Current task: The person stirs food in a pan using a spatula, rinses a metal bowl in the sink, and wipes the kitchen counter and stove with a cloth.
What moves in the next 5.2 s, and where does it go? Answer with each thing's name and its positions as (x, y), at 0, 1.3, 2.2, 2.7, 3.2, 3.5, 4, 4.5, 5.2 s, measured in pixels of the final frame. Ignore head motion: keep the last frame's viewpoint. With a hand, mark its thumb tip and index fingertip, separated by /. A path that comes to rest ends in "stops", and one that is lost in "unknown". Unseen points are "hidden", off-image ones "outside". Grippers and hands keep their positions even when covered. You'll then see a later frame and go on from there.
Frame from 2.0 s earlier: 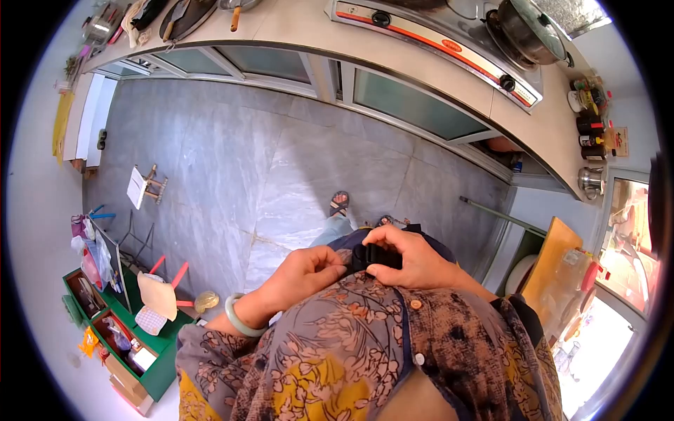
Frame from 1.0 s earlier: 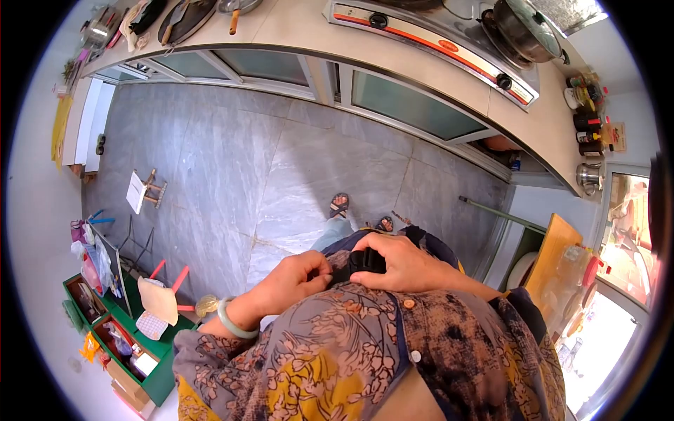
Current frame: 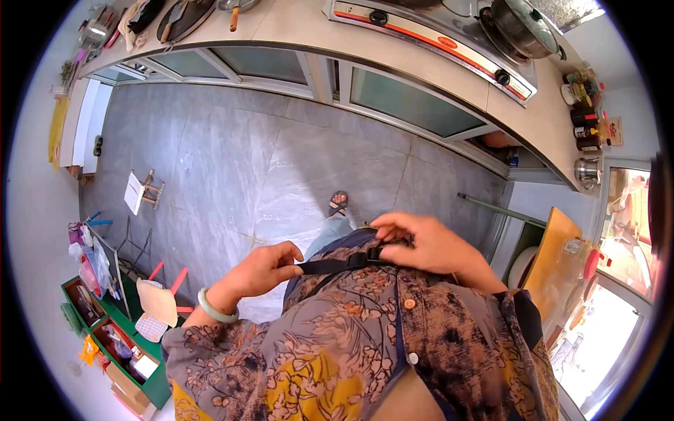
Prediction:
long metal spatula with wooden handle: (236, 6) (236, 6) (236, 6) (236, 6) (236, 6) (236, 6) (236, 6) outside outside
left hand: (299, 270)/(297, 263) (334, 245)/(344, 235) (278, 208)/(283, 209) (248, 218)/(253, 220) (234, 146)/(237, 150) (217, 70)/(219, 73) (217, 25)/(231, 36) (239, 12)/(244, 17) outside
right hand: (385, 253)/(377, 226) (405, 257)/(401, 243) (415, 268)/(412, 261) (370, 219)/(374, 215) (365, 106)/(366, 116) (356, 83)/(359, 92) (339, 93)/(345, 101) (296, 90)/(302, 98) outside

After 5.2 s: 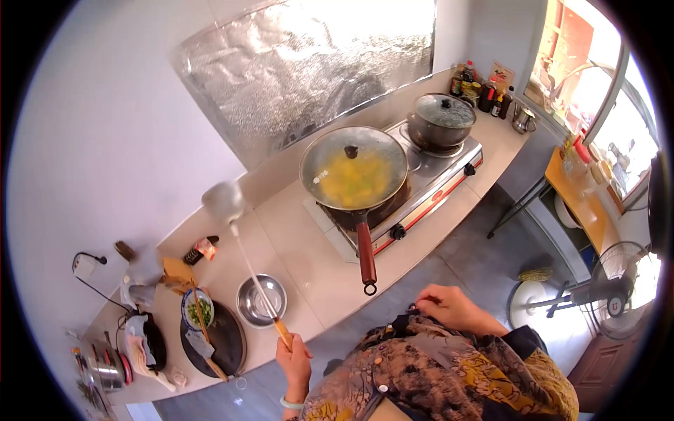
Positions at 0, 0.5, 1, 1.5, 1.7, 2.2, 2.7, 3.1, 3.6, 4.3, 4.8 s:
long metal spatula with wooden handle: (253, 272) (445, 169) (480, 155) (484, 184) (484, 192) (482, 194) (480, 193) (452, 176) (425, 160) (404, 172) (403, 180)
large glass wok lid with black knob: (354, 168) (354, 168) (354, 168) (354, 168) (355, 166) (350, 170) (349, 154) (295, 145) (265, 204) (243, 262) (243, 265)
left hand: (297, 335)/(299, 339) (416, 266)/(431, 266) (406, 259)/(405, 258) (357, 167)/(345, 158) (364, 149)/(350, 144) (361, 151)/(347, 149) (348, 131)/(335, 132) (288, 138)/(292, 145) (263, 203)/(271, 200) (237, 257)/(250, 248) (238, 258)/(250, 249)
right hand: (421, 303)/(420, 301) (431, 256)/(411, 250) (493, 221)/(488, 222) (497, 248)/(494, 247) (495, 257)/(493, 255) (492, 260)/(489, 259) (490, 257)/(488, 255) (481, 242)/(475, 227) (459, 193)/(450, 179) (430, 179)/(421, 181) (443, 206)/(430, 196)

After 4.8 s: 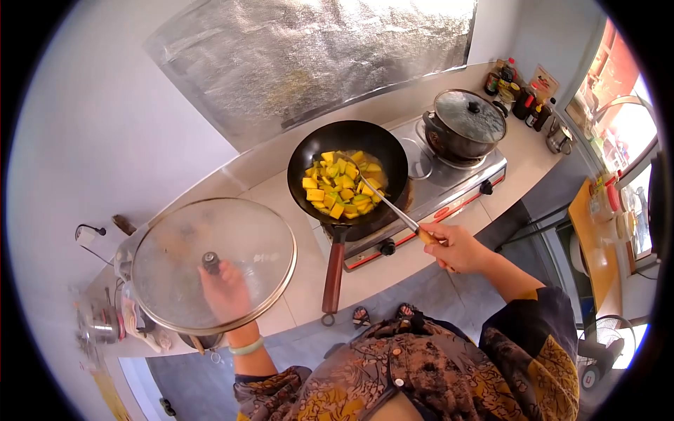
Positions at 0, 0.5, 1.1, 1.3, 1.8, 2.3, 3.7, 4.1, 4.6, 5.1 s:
long metal spatula with wooden handle: (392, 206) (383, 230) (388, 231) (391, 220) (422, 173) (413, 202) (413, 217) (418, 174) (397, 197) (369, 211)
large glass wok lid with black knob: (214, 265) (215, 266) (219, 262) (220, 264) (223, 268) (222, 274) (219, 278) stops
left hand: (200, 268)/(213, 260) (201, 270)/(214, 262) (204, 266)/(219, 259) (206, 267)/(221, 260) (208, 271)/(222, 265) (207, 278)/(221, 271) (206, 283)/(219, 274) (206, 282)/(218, 272) (204, 288)/(216, 278) (204, 287)/(218, 278)
right hand: (431, 250)/(422, 230) (438, 285)/(428, 261) (442, 277)/(431, 258) (441, 269)/(433, 249) (461, 216)/(453, 200) (449, 226)/(436, 215) (468, 254)/(456, 237) (446, 210)/(442, 204) (424, 218)/(414, 210) (420, 262)/(408, 242)

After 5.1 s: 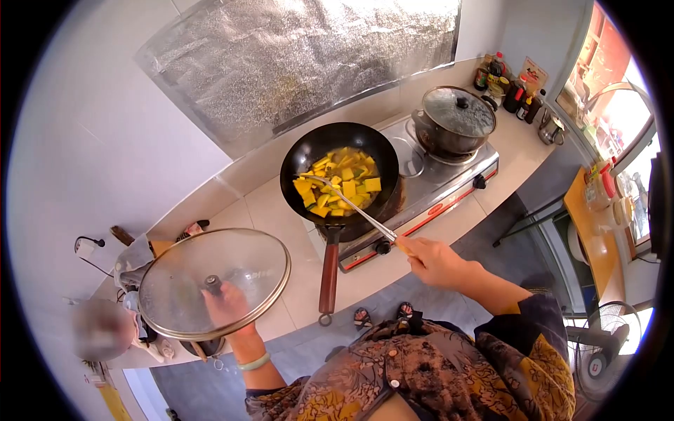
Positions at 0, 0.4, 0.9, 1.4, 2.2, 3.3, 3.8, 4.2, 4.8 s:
long metal spatula with wooden handle: (360, 210) (373, 228) (374, 223) (349, 206) (373, 191) (400, 189) (377, 201) (369, 202) (372, 202)
large glass wok lid with black knob: (215, 284) (212, 286) (212, 284) (216, 282) (221, 279) (223, 270) (222, 285) (217, 290) (216, 286)
left hand: (202, 292)/(215, 283) (200, 293)/(213, 285) (201, 292)/(214, 284) (203, 288)/(215, 280) (209, 287)/(222, 279) (217, 281)/(224, 277) (213, 294)/(222, 290) (206, 299)/(217, 290) (205, 296)/(215, 288)
right hand: (414, 258)/(400, 239) (431, 279)/(419, 257) (420, 267)/(414, 251) (387, 247)/(381, 237) (417, 227)/(403, 212) (441, 240)/(434, 221) (411, 227)/(400, 221) (398, 223)/(389, 216) (402, 226)/(392, 218)

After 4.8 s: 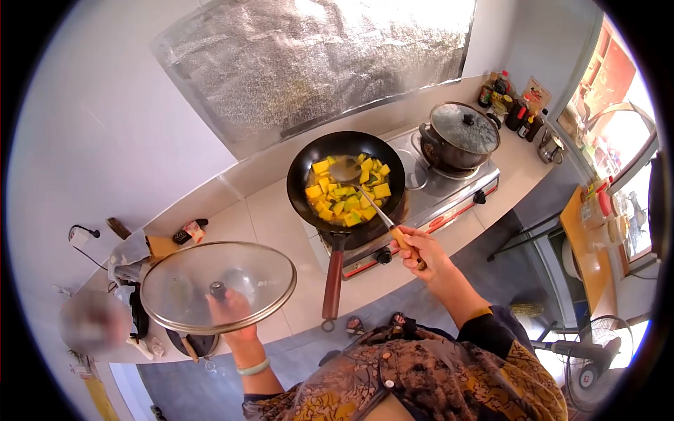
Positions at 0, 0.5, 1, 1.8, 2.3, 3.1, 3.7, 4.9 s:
long metal spatula with wooden handle: (379, 212) (370, 217) (364, 221) (408, 210) (410, 194) (392, 183) (436, 194) (422, 198)
large glass wok lid with black knob: (218, 287) (219, 287) (220, 278) (236, 256) (235, 260) (234, 262) (240, 258) (295, 153)
left hand: (206, 297)/(217, 289) (206, 296)/(218, 289) (208, 287)/(220, 280) (222, 260)/(239, 256) (221, 265)/(238, 260) (221, 269)/(238, 263) (226, 264)/(243, 257) (273, 161)/(280, 159)
right hand: (408, 236)/(397, 228) (404, 243)/(391, 237) (395, 269)/(383, 258) (463, 226)/(455, 219) (463, 214)/(456, 205) (440, 208)/(433, 198) (493, 214)/(484, 205) (457, 265)/(457, 250)

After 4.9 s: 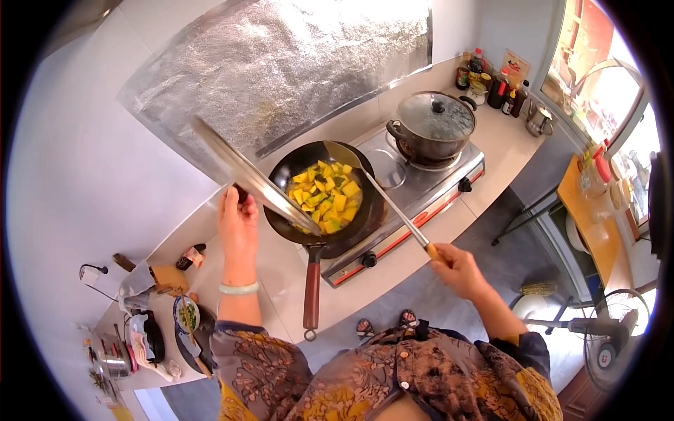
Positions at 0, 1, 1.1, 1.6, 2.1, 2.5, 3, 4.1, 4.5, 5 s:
long metal spatula with wooden handle: (388, 200) (450, 204) (449, 204) (444, 207) (429, 202) (343, 237) (256, 334) (249, 323) stops
large glass wok lid with black knob: (256, 177) (321, 190) stops
left hand: (231, 190)/(238, 186) (318, 175)/(307, 171) (317, 177)/(307, 172) (318, 176)/(308, 172) (316, 187)/(293, 171) (271, 358)/(274, 356) (290, 387)/(290, 383) outside outside outside
right hand: (433, 265)/(433, 248) (486, 274)/(469, 270) (485, 277)/(469, 271) (482, 278)/(464, 272) (472, 276)/(449, 274) (403, 296)/(392, 290) (307, 368)/(303, 359) (274, 351)/(277, 337) (275, 350)/(281, 340) (281, 342)/(288, 331)

